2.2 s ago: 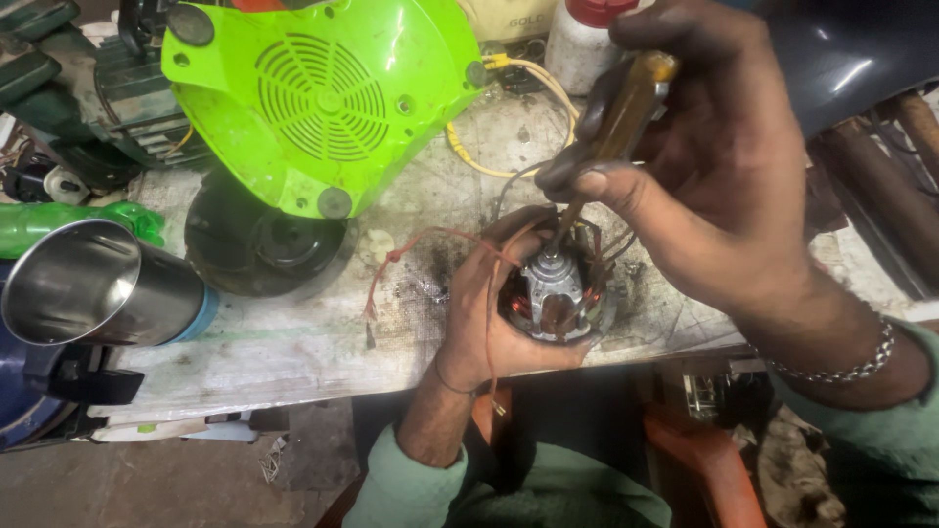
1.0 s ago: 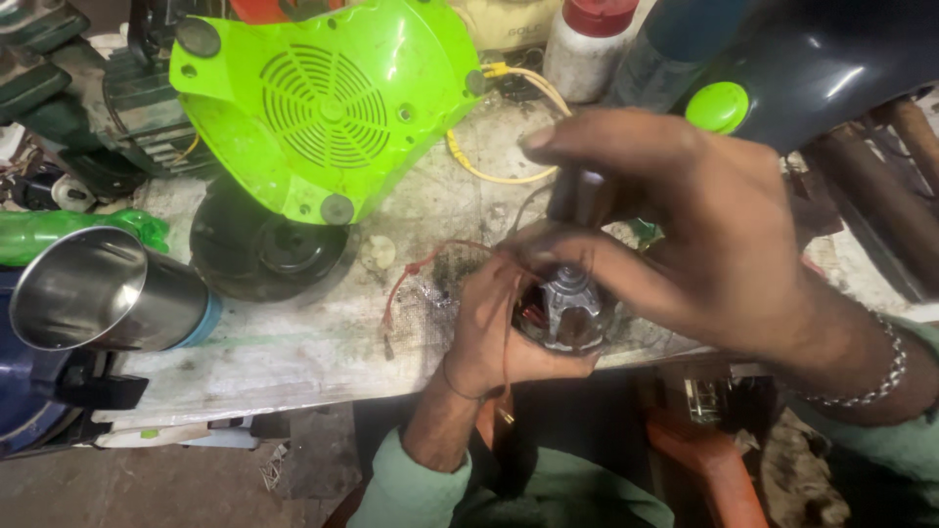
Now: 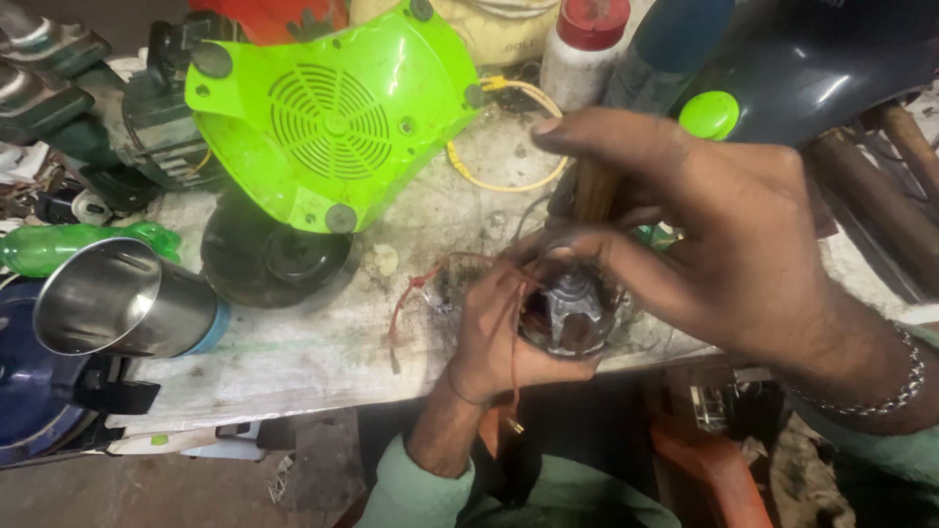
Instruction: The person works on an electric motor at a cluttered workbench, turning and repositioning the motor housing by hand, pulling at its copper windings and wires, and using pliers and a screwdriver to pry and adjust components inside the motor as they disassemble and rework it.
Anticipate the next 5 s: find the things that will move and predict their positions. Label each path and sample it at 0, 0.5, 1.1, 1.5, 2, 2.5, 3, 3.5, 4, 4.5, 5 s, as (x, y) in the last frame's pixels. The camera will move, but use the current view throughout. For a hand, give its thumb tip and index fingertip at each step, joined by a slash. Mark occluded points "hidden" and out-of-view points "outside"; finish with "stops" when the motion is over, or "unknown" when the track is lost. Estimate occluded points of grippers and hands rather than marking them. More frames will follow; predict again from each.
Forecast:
small electric motor with wires: (569, 305) (567, 304) (547, 291) (517, 281) (525, 292) (537, 305) (538, 311) (536, 300) (538, 283) (536, 282) (548, 288)
amber-handled screwdriver: (590, 194) (597, 180) (736, 166) (610, 245) (627, 260) (627, 260) (627, 260) (627, 260) (627, 260) (622, 253) (766, 164)
left hand: (597, 358)/(567, 255) (598, 350)/(569, 250) (591, 345)/(524, 232) (531, 329)/(457, 207) (534, 336)/(449, 209) (539, 362)/(455, 219) (536, 376)/(451, 220) (562, 391)/(470, 238) (568, 328)/(514, 230) (567, 329)/(524, 239) (572, 333)/(537, 245)
right hand: (559, 228)/(558, 127) (570, 217)/(574, 110) (732, 180)/(750, 136) (629, 259)/(648, 252) (551, 378)/(599, 287) (547, 385)/(602, 294) (555, 389)/(614, 298) (593, 408)/(615, 280) (675, 265)/(665, 241) (638, 273)/(643, 242) (756, 203)/(758, 190)

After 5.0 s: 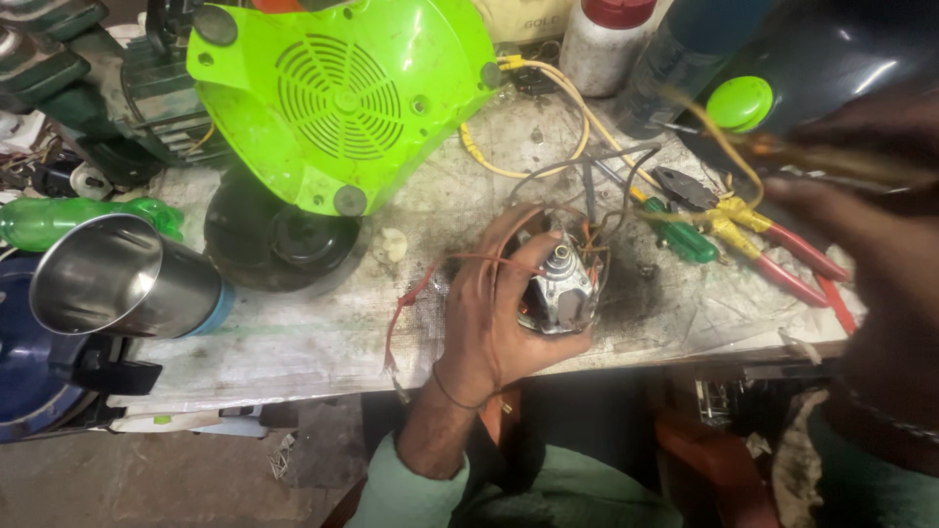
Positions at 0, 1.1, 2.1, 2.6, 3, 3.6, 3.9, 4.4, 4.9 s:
small electric motor with wires: (560, 279) (567, 280) (568, 282) (566, 280) (566, 277) (501, 261) (477, 257) (473, 252) (460, 303)
amber-handled screwdriver: (800, 155) (656, 154) (621, 170) (607, 172) (637, 171) (713, 240) (620, 295) (647, 314) (643, 322)
left hand: (582, 325)/(552, 234) (591, 328)/(559, 233) (593, 325)/(553, 235) (591, 319)/(553, 228) (592, 321)/(546, 227) (512, 285)/(549, 188) (484, 280)/(513, 182) (481, 295)/(508, 199) (445, 360)/(486, 245)
right hand: (781, 197)/(782, 183) (639, 193)/(674, 45) (598, 230)/(588, 108) (599, 216)/(580, 107) (593, 219)/(599, 107) (685, 272)/(687, 235) (621, 317)/(612, 274) (636, 340)/(640, 286) (638, 346)/(639, 300)

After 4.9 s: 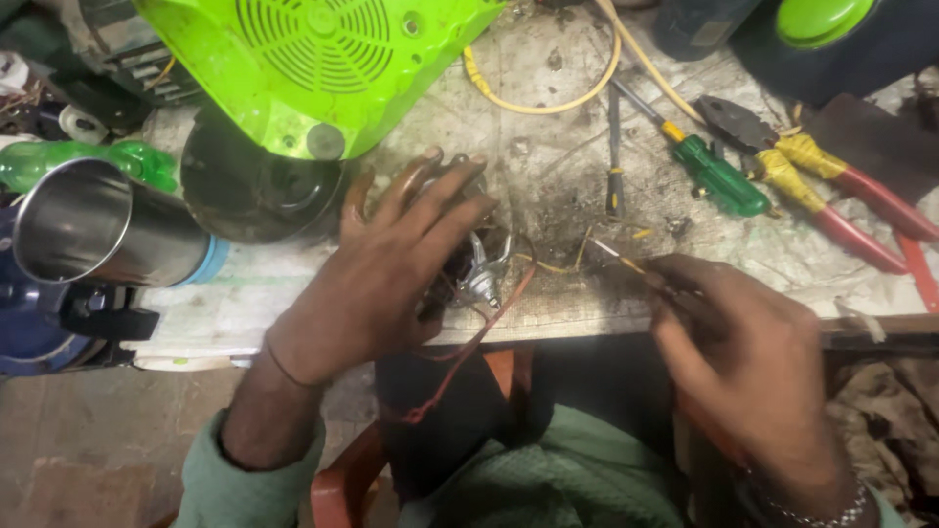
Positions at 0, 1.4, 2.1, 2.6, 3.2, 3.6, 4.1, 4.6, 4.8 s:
small electric motor with wires: (467, 257) (535, 189) (516, 138) (489, 120) (495, 112) (533, 138) (530, 149) (548, 159) (561, 164)
amber-handled screwdriver: (663, 287) (606, 293) (813, 152) (853, 142) (912, 120) outside (613, 227) (738, 202) (733, 272)
red and yellow pliers: (804, 173) (804, 173) (804, 173) (804, 173) (791, 166) (860, 142) (588, 243) (624, 195) (624, 195)
left hand: (452, 316)/(494, 194) (569, 251)/(570, 141) (548, 202)/(521, 68) (517, 192)/(472, 46) (535, 189)/(477, 51) (552, 218)/(529, 73) (549, 223)/(525, 79) (573, 227)/(544, 80) (588, 215)/(562, 86)
right hand: (661, 310)/(667, 259) (639, 321)/(640, 289) (790, 196)/(804, 183) (802, 185)/(845, 132) (813, 196)/(847, 153) (875, 176)/(879, 150) (594, 270)/(602, 217) (685, 227)/(727, 189) (698, 313)/(730, 258)

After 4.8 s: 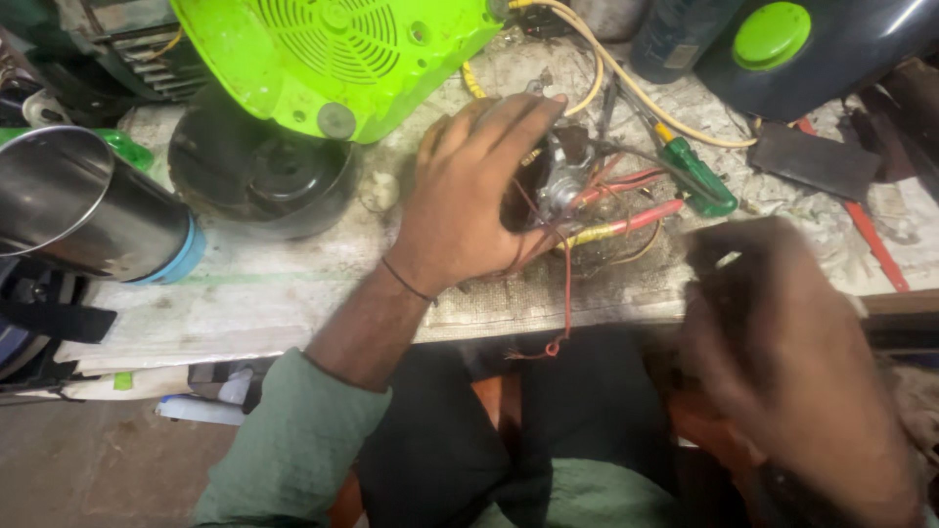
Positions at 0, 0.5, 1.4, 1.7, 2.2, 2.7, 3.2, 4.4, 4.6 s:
amber-handled screwdriver: (722, 264) (598, 307) (672, 295) (662, 293) (630, 268) (639, 284) (630, 267) (650, 288) (653, 290)
left hand: (577, 224)/(553, 99) (564, 249)/(566, 115) (553, 251)/(553, 122) (557, 249)/(551, 123) (569, 247)/(555, 124) (569, 250)/(563, 128) stops
right hand: (692, 308)/(718, 251) (596, 316)/(591, 249) (653, 310)/(660, 269) (642, 302)/(648, 259) (637, 301)/(643, 266) (627, 300)/(646, 269) (644, 298)/(651, 291) (652, 304)/(660, 284) (649, 309)/(662, 280)

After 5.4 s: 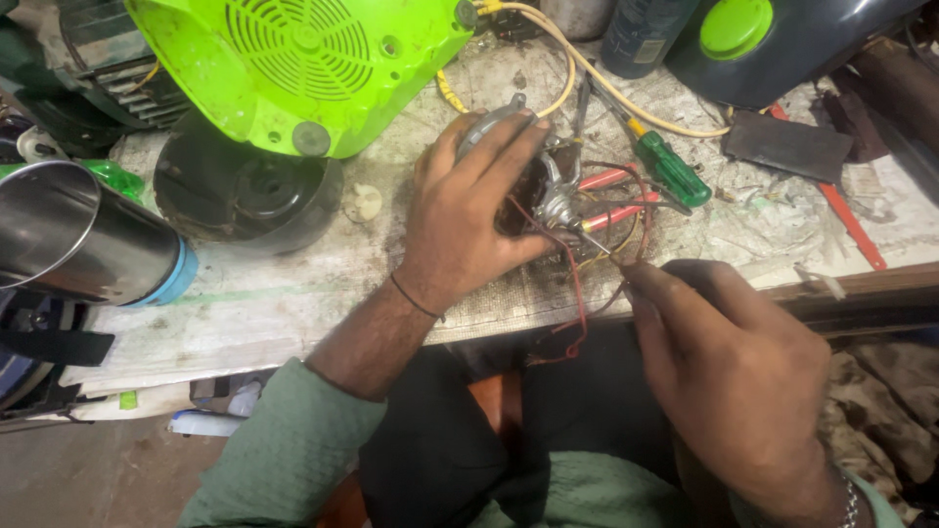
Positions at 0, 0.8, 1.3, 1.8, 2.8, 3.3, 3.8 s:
small electric motor with wires: (540, 183) (541, 185) (540, 189) (539, 187) (542, 192) (540, 193) (511, 191)
amber-handled screwdriver: (619, 267) (599, 262) (604, 261) (603, 257) (603, 260) (598, 261) (681, 250)
left hand: (557, 246)/(538, 125) (560, 239)/(540, 120) (567, 245)/(540, 121) (558, 245)/(534, 123) (549, 251)/(534, 119) (544, 253)/(537, 119) (518, 255)/(511, 121)
right hand: (638, 300)/(638, 263) (593, 263)/(601, 224) (591, 256)/(596, 223) (594, 256)/(599, 218) (586, 261)/(597, 219) (582, 265)/(594, 221) (659, 260)/(667, 220)

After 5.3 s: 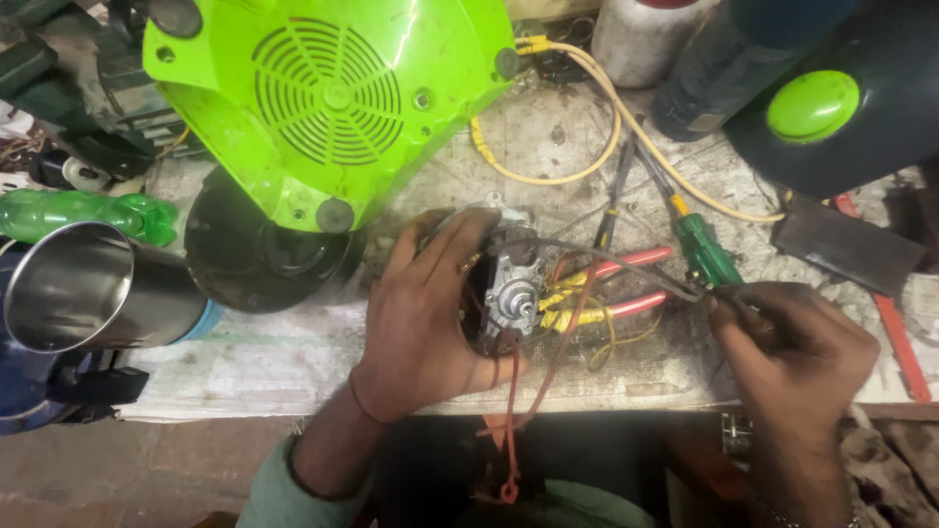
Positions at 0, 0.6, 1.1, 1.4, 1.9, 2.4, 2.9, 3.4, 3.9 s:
small electric motor with wires: (502, 287) (490, 278) (481, 269) (497, 272) (499, 282) (496, 273) (411, 190) (404, 202) (441, 240)
amber-handled screwdriver: (741, 311) (741, 315) (741, 315) (678, 465) (593, 412) (638, 391) (621, 357) (635, 361) (662, 365)
left hand: (534, 350)/(489, 209) (524, 339)/(475, 201) (512, 340)/(467, 193) (526, 342)/(482, 198) (519, 353)/(482, 205) (525, 338)/(482, 191) (446, 224)/(475, 180) (447, 236)/(454, 198) (483, 268)/(505, 197)
right hand: (715, 304)/(730, 292) (716, 305)/(730, 296) (714, 299)/(728, 298) (639, 411)/(653, 384) (598, 408)/(589, 370) (618, 387)/(616, 352) (605, 360)/(605, 325) (612, 359)/(611, 323) (639, 329)/(647, 300)

